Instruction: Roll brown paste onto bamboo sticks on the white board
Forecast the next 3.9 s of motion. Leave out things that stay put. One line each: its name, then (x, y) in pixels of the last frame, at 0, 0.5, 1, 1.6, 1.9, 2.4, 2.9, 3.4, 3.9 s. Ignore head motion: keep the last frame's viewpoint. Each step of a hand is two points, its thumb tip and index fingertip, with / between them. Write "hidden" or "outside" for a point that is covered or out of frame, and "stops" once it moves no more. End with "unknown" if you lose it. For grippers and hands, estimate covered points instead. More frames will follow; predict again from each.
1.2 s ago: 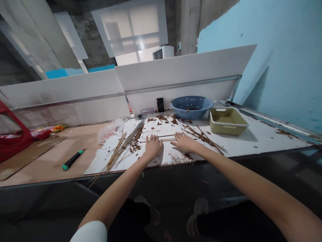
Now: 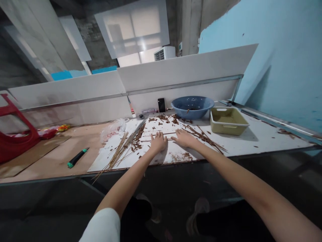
left hand: (165, 137)/(162, 133) (164, 137)/(162, 132) (163, 138)/(161, 133) (162, 138)/(161, 133) (162, 141)/(160, 136) (161, 138)/(160, 133) (161, 140)/(159, 136) (160, 134)/(159, 129) (160, 133)/(159, 127)
right hand: (171, 138)/(175, 132) (172, 138)/(176, 131) (173, 139)/(177, 132) (174, 140)/(180, 132) (175, 144)/(181, 134) (176, 137)/(180, 131) (182, 138)/(186, 133) (180, 129)/(179, 126) (176, 125)/(173, 119)

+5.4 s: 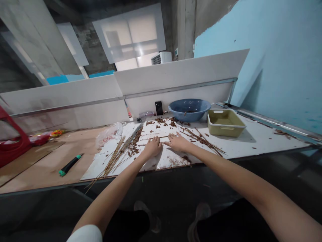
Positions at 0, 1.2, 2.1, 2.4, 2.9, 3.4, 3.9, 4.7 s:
right hand: (165, 143)/(165, 136) (166, 138)/(160, 133) (167, 141)/(164, 137) (167, 144)/(164, 140) (170, 142)/(168, 137) (170, 138)/(171, 132) stops

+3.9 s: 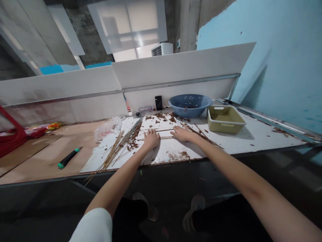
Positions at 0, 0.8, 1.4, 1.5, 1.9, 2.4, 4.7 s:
paste-coated bamboo stick: (166, 137) (165, 138) (164, 139) (164, 139) (164, 139) (168, 143) (185, 144)
left hand: (158, 135)/(156, 130) (156, 135)/(154, 131) (143, 140)/(146, 137) (142, 139)/(145, 139) (142, 138)/(144, 139) (138, 136)/(143, 136) (79, 216)/(79, 209)
right hand: (172, 134)/(171, 131) (170, 135)/(173, 129) (181, 143)/(182, 135) (183, 141)/(183, 135) (185, 140)/(187, 135) (182, 142)/(178, 139) unknown

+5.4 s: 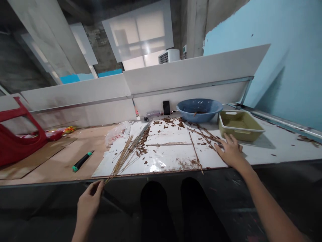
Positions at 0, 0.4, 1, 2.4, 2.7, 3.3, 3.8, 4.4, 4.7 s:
bunch of bare bamboo sticks: (122, 156) (123, 155) (125, 153) (135, 136) (132, 143) (124, 154) stops
single thin bamboo stick: hidden hidden hidden (137, 136) (133, 137) (155, 114) (153, 118) (150, 115) (149, 107)
right hand: (215, 145)/(216, 141) (216, 145)/(216, 143) (217, 145)/(217, 145) (216, 144)/(215, 145) (214, 143)/(212, 141) (178, 123)/(182, 122) (178, 125)/(180, 124) (177, 122)/(177, 123) (173, 124)/(172, 123)

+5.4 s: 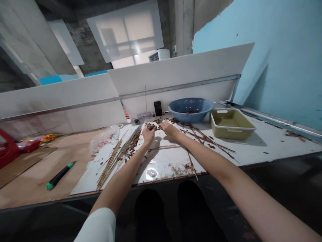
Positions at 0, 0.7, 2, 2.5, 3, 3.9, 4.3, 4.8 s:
single thin bamboo stick: (146, 104) (147, 111) (145, 109) stops
left hand: (155, 126)/(152, 128) (148, 131)/(149, 129) stops
right hand: (160, 128)/(159, 128) (166, 125)/(166, 126) (169, 123)/(166, 113) (165, 125)/(168, 118) (166, 125)/(167, 122) stops

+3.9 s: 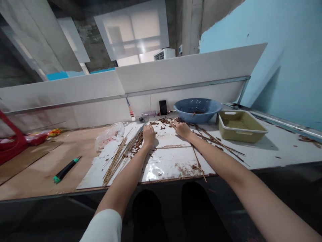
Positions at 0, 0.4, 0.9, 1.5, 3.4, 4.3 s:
single thin bamboo stick: (150, 108) (150, 108) (150, 109) (149, 117) (148, 123) (156, 129)
left hand: (152, 127)/(154, 128) (151, 128)/(154, 128) (150, 126)/(153, 129) (156, 126)/(154, 135) (154, 124)/(151, 128) (162, 127)/(159, 131)
right hand: (171, 125)/(172, 122) (171, 125)/(172, 122) (172, 123)/(173, 120) (181, 112)/(179, 113) (188, 109)/(187, 114) (182, 112)/(177, 117)

